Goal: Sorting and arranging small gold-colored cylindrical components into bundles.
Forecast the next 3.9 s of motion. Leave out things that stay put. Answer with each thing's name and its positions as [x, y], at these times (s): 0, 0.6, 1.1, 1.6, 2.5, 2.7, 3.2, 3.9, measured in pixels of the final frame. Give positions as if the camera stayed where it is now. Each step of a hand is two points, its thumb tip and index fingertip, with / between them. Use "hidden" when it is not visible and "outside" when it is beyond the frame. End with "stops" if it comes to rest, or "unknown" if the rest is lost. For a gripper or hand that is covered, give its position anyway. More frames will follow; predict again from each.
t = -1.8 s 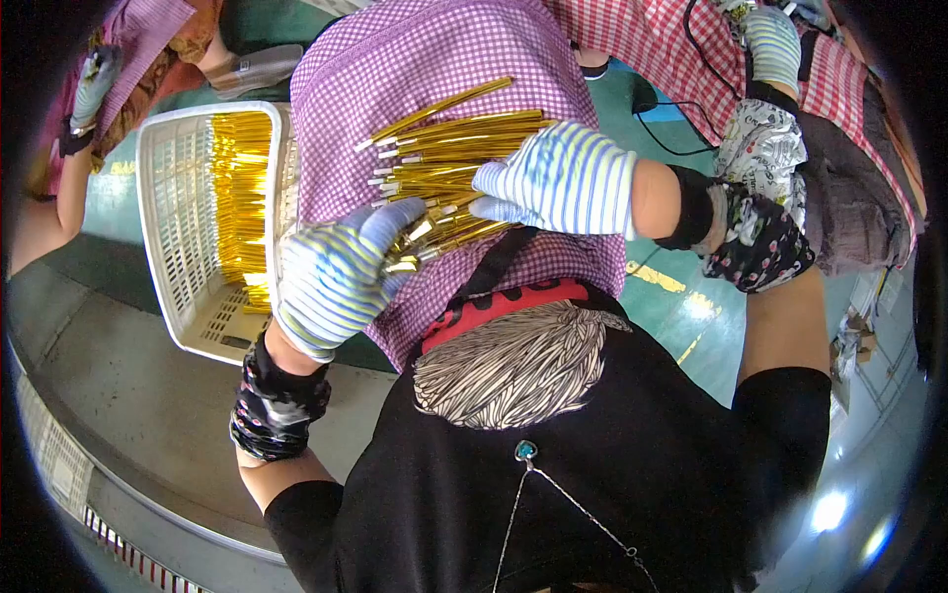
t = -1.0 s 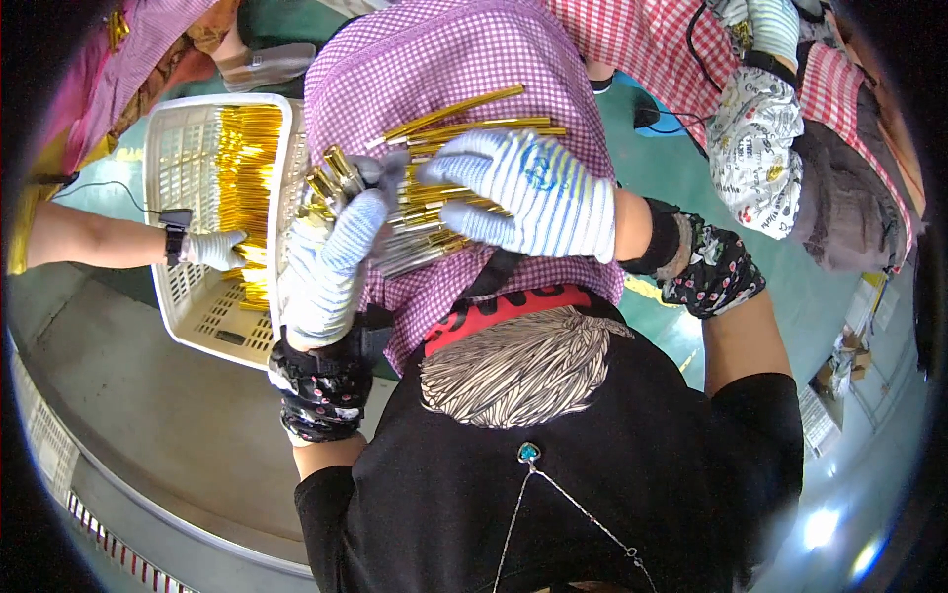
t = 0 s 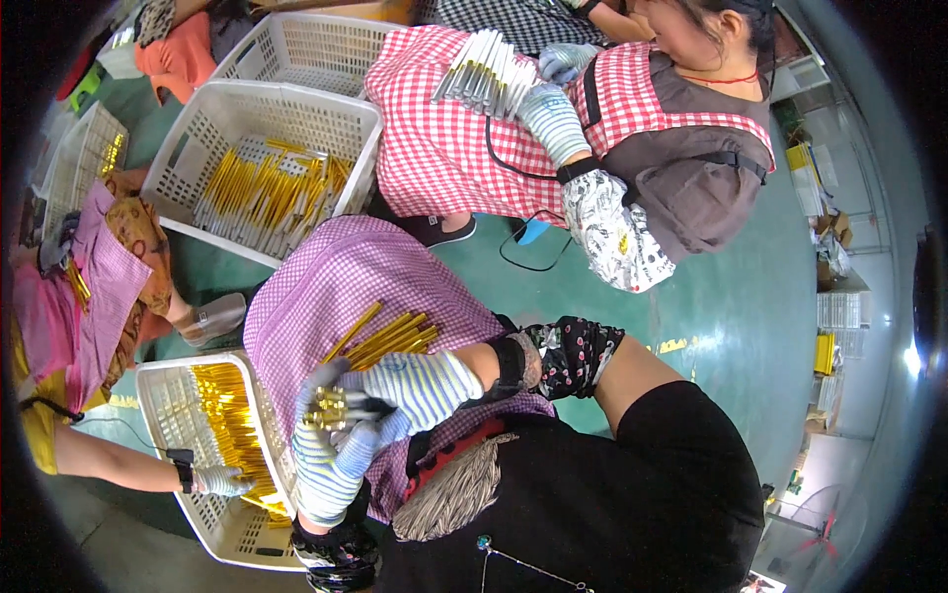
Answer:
bunch of short gold tubes: [332, 409] [515, 92] [542, 94] [537, 96] hidden hidden hidden hidden
left hand: [376, 431]/[333, 370] [364, 413]/[335, 364] [379, 411]/[353, 366] [391, 407]/[370, 362] [182, 477]/[138, 399] [146, 520]/[102, 433] [136, 564]/[92, 475] unknown
right hand: [373, 450]/[342, 417] [491, 98]/[489, 97] [519, 95]/[555, 91] [519, 99]/[549, 91] [502, 126]/[510, 112] [489, 146]/[500, 123] [473, 154]/[478, 129] [465, 166]/[461, 147]

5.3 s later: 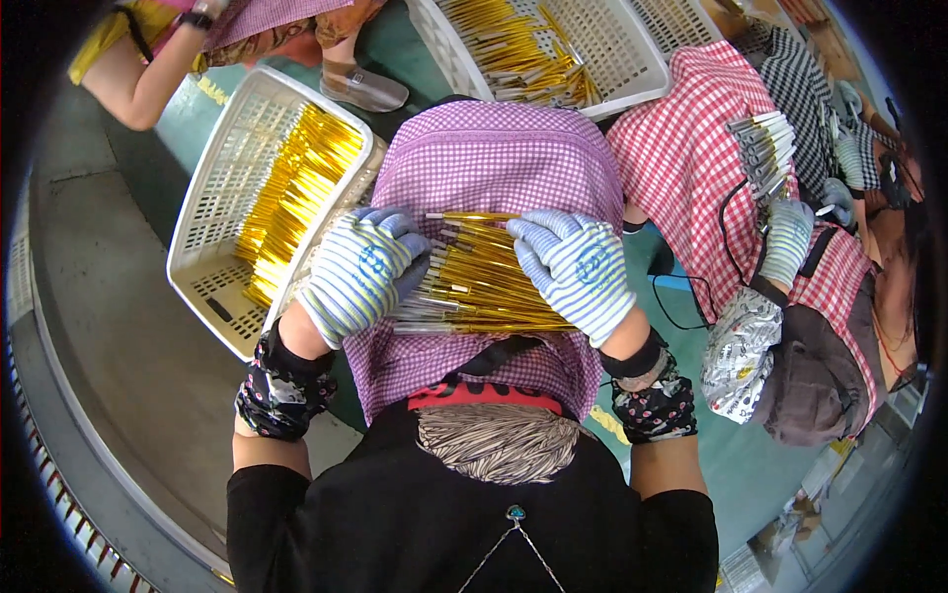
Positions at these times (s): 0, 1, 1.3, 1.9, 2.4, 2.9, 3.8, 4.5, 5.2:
bunch of short gold tubes: hidden hidden hidden [465, 312] [461, 314] [457, 316] [451, 302] [411, 270] [454, 306]
left hand: [423, 266]/[423, 246] [447, 307]/[465, 271] [456, 324]/[451, 300] [450, 324]/[449, 298] [422, 291]/[423, 269] [435, 310]/[433, 285] [467, 347]/[476, 318] [408, 285]/[404, 261] [446, 313]/[439, 288]
right hand: [520, 247]/[520, 223] [482, 309]/[498, 301] [495, 314]/[513, 300] [495, 315]/[520, 311] [518, 278]/[511, 242] [495, 325]/[500, 310] [501, 321]/[520, 302] [513, 291]/[515, 266] [488, 318]/[494, 305]

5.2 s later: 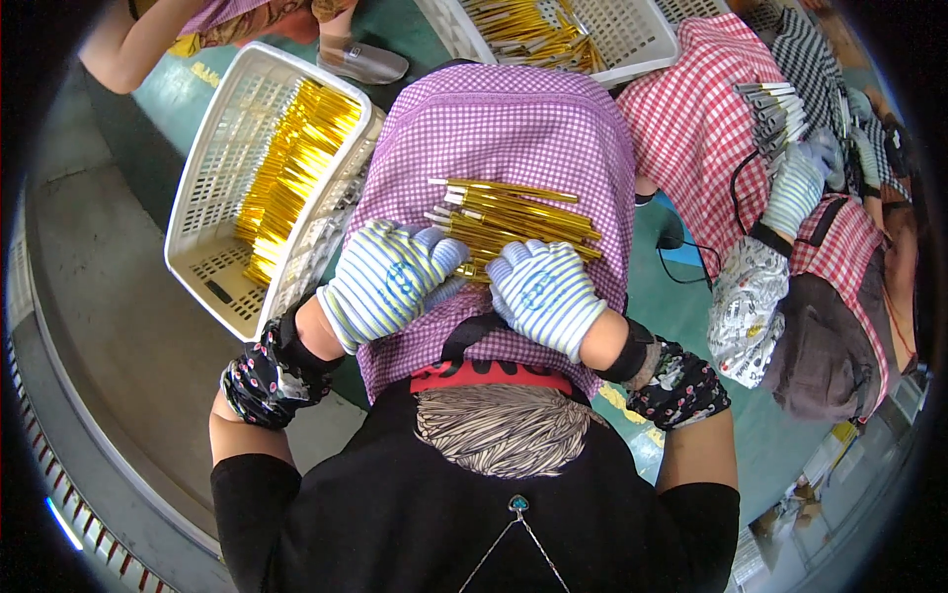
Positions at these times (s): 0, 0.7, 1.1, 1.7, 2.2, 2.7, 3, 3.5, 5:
bunch of short gold tubes: [464, 273] [454, 291] [459, 272] [419, 245] [430, 267] [471, 274] [459, 274] [412, 234] [460, 280]
left hand: [455, 280]/[447, 254] [459, 320]/[462, 268] [449, 280]/[444, 246] [400, 254]/[404, 225] [418, 273]/[419, 249] [443, 260]/[457, 240] [450, 292]/[456, 250] [426, 262]/[416, 228] [449, 296]/[451, 259]
right hand: [498, 286]/[503, 272] [498, 301]/[521, 279] [501, 289]/[519, 285] [533, 239]/[528, 209] [483, 269]/[484, 261] [487, 274]/[496, 264] [493, 289]/[510, 275] [533, 243]/[529, 212] [503, 295]/[508, 273]

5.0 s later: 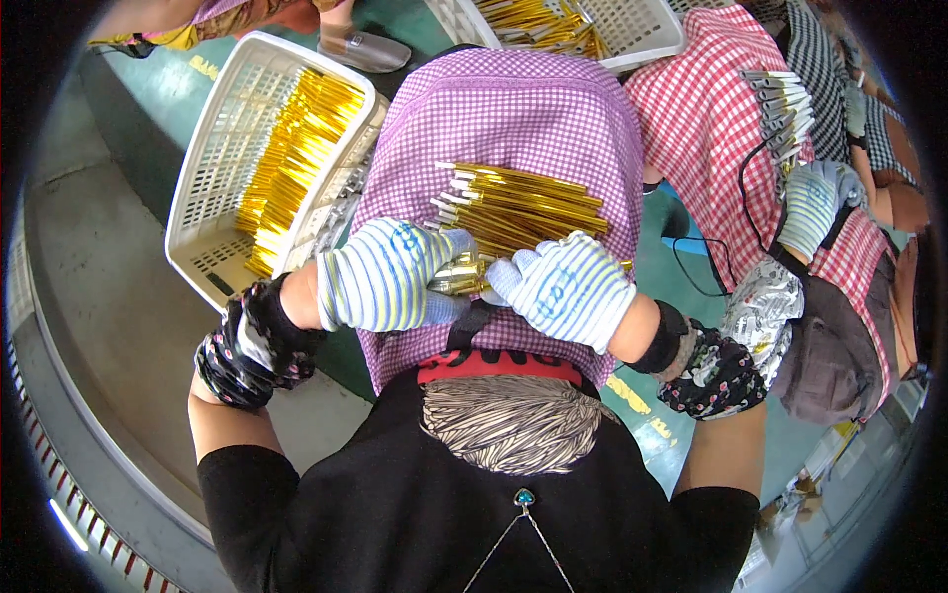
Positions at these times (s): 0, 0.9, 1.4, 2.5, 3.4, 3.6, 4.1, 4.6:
bunch of short gold tubes: [461, 274] [476, 310] [412, 189] [545, 158] [801, 158] [808, 168] hidden hidden
left hand: [449, 290]/[451, 253] [463, 277]/[466, 268] [442, 229]/[442, 208] [502, 228]/[488, 109] [456, 202]/[463, 126] [456, 205]/[468, 137] [412, 278]/[424, 242] [409, 269]/[404, 244]
right hand: [504, 290]/[510, 267] [521, 305]/[535, 288] [525, 247]/[513, 211] [521, 205]/[530, 146] [800, 166]/[810, 174] [814, 180]/[823, 181] [710, 142]/[703, 114] [514, 212]/[500, 188]

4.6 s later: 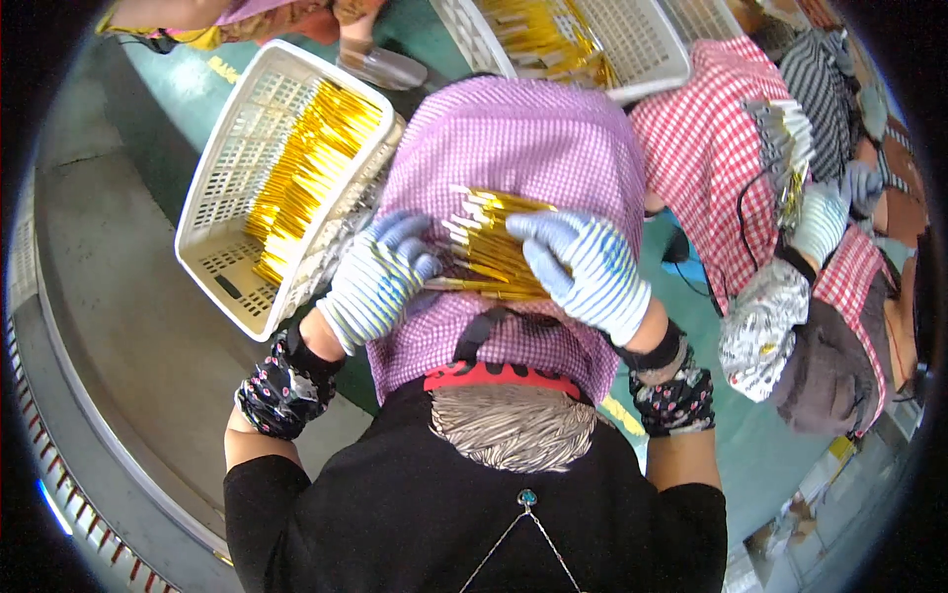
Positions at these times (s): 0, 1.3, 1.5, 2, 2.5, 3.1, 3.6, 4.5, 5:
bunch of short gold tubes: hidden hidden hidden hidden hidden [496, 306] [486, 305] [481, 239] [795, 154]
left hand: [427, 291]/[425, 268] [483, 296]/[491, 279] [477, 284]/[489, 266] [456, 290]/[479, 272] [459, 303]/[474, 287] [472, 319]/[503, 300] [461, 287]/[469, 281] [493, 260]/[512, 231] [496, 266]/[512, 197]
right hand: [530, 248]/[518, 224] [519, 292]/[540, 278] [518, 287]/[537, 280] [522, 267]/[526, 242] [506, 314]/[506, 289] [520, 321]/[534, 307] [526, 311]/[544, 309] [475, 295]/[466, 250] [768, 163]/[766, 162]

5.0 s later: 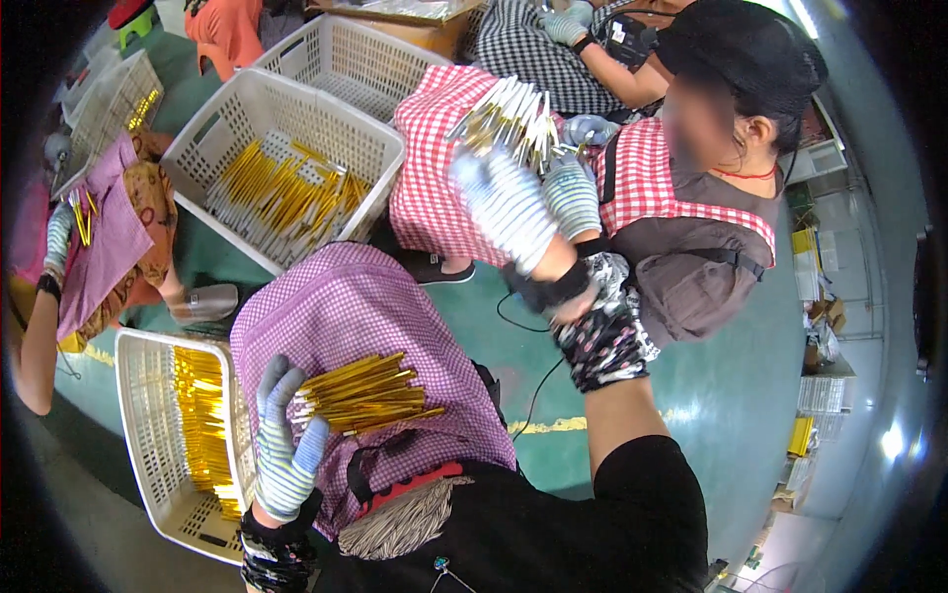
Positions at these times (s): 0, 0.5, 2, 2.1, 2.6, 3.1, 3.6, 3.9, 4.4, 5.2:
bundle of long gold brushes with white tips: [363, 394] [363, 394] [344, 397] [339, 409] [349, 389] [357, 386] [361, 406] [367, 402] [381, 396] [362, 424]
left hand: [321, 426]/[297, 374] [328, 431]/[310, 383] [306, 446]/[286, 417] [321, 455]/[311, 431] [339, 450]/[337, 438] [346, 421]/[343, 413] [344, 429]/[340, 422] [337, 407]/[336, 398] [347, 371]/[352, 330] [280, 390]/[272, 334]
right hand: [458, 171]/[465, 166] [542, 137]/[555, 132] [379, 412]/[323, 380] [378, 408]/[320, 376] [376, 393]/[331, 343] [374, 402]/[342, 348] [366, 439]/[328, 404] [362, 422]/[319, 399] [363, 387]/[335, 376] [376, 452]/[336, 444]

